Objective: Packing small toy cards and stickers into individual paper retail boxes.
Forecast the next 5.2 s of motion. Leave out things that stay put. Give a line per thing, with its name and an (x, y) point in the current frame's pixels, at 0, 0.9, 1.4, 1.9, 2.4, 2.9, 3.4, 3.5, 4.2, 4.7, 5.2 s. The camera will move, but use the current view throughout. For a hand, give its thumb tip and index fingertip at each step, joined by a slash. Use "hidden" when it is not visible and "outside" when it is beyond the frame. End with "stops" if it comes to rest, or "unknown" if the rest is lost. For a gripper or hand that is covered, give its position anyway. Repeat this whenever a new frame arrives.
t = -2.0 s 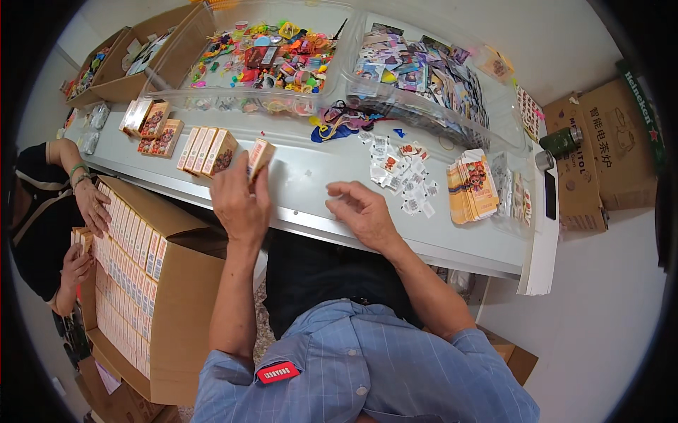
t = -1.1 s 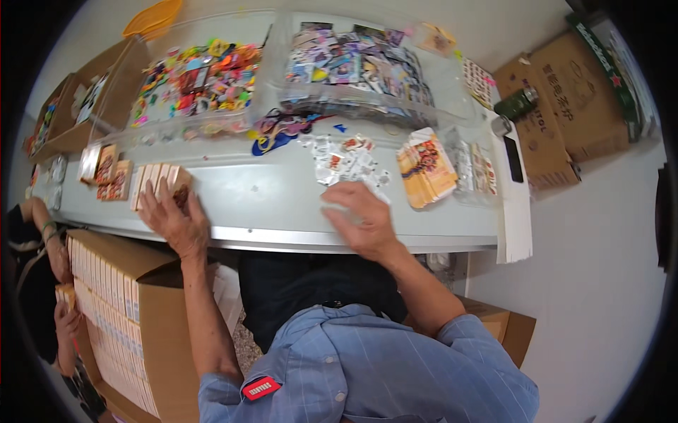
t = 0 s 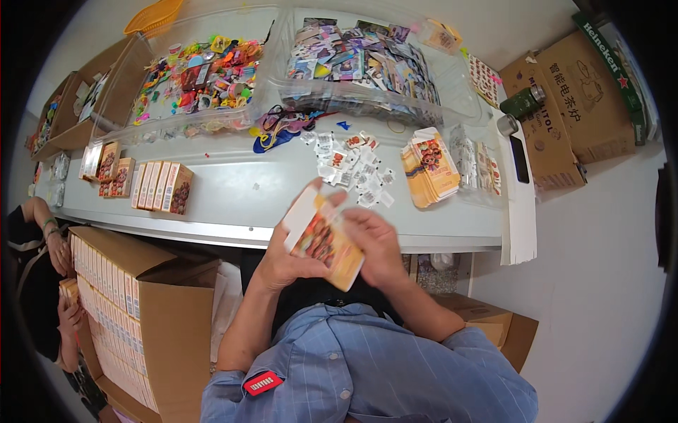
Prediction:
orange printed retail box: (324, 239) (311, 268) (313, 295) (315, 302) (312, 302) (314, 304) (300, 283) (291, 278) (304, 213) (294, 185) (294, 182)
left hand: (328, 273)/(318, 184) (296, 267)/(279, 235) (299, 294)/(297, 280) (299, 290)/(301, 282) (298, 291)/(302, 283) (304, 301)/(306, 289) (273, 290)/(260, 258) (275, 283)/(253, 246) (284, 214)/(269, 186) (285, 200)/(267, 166) (288, 202)/(269, 168)
right hand: (352, 225)/(346, 214) (325, 257)/(324, 227) (315, 280)/(318, 276) (325, 282)/(320, 276) (320, 280)/(315, 280) (323, 294)/(318, 287) (327, 295)/(315, 288) (323, 297)/(310, 291) (330, 241)/(329, 225) (375, 54)/(377, 36) (331, 56)/(311, 30)

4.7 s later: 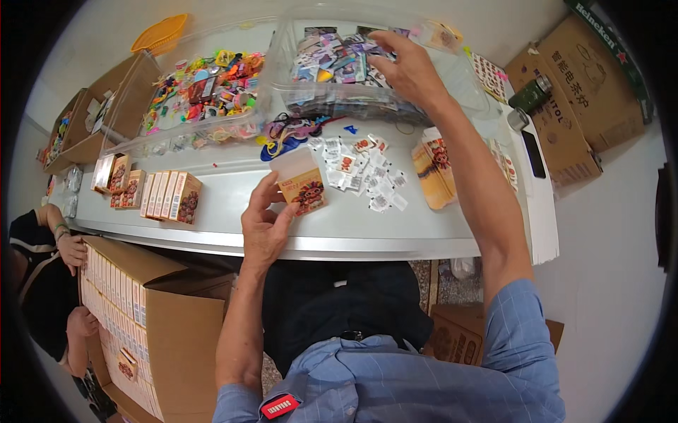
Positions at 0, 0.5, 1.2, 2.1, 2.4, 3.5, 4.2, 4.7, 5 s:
printed toy card: hidden hidden (340, 37) (299, 172) hidden hidden hidden hidden hidden
small white sticker: hidden hidden hidden hidden (343, 147) (312, 147) hidden hidden hidden
right hand: (376, 54)/(376, 36) (334, 62)/(313, 38) (349, 41)/(345, 24) (320, 152)/(314, 144) (349, 151)/(346, 139) (324, 163)/(322, 160) (343, 166)/(346, 161) (346, 172)/(347, 166) (347, 171)/(351, 165)

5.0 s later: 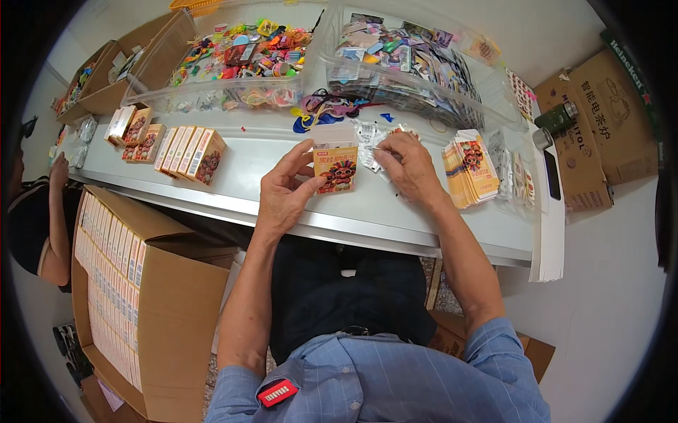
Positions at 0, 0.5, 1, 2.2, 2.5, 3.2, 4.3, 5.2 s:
small white sticker: (373, 151) (376, 150) (343, 141) hidden hidden hidden hidden hidden
yellow cord loop: hidden hidden hidden (339, 87) (352, 85) (317, 132) (316, 129) hidden
pink cord loop: hidden hidden hidden hidden hidden (366, 140) (373, 93) (328, 114)
right hand: (379, 157)/(383, 152) (383, 152)/(382, 147) (356, 143)/(355, 134) (341, 85)/(336, 93) (359, 82)/(351, 92) (372, 123)/(372, 115) (383, 96)/(380, 88) (348, 151)/(340, 123)

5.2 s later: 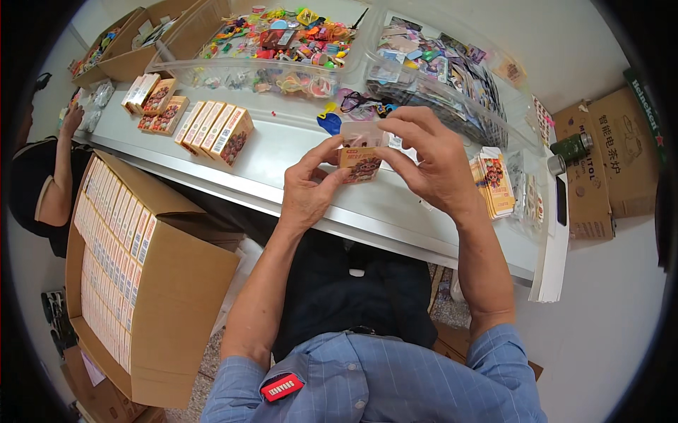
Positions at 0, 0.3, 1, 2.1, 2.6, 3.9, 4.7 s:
orange printed retail box: (360, 161) (359, 164) (359, 190) (349, 195) (356, 199) (361, 198) (267, 134)
left hand: (346, 174)/(339, 137) (345, 176)/(339, 138) (328, 176)/(339, 159) (335, 173)/(339, 165) (347, 197)/(350, 179) (350, 191)/(355, 177) (264, 146)/(254, 123)
right hand: (384, 151)/(382, 123) (388, 153)/(388, 138) (373, 174)/(362, 171) (368, 191)/(365, 176) (372, 200)/(371, 181) (376, 197)/(373, 183) (347, 199)/(344, 186)

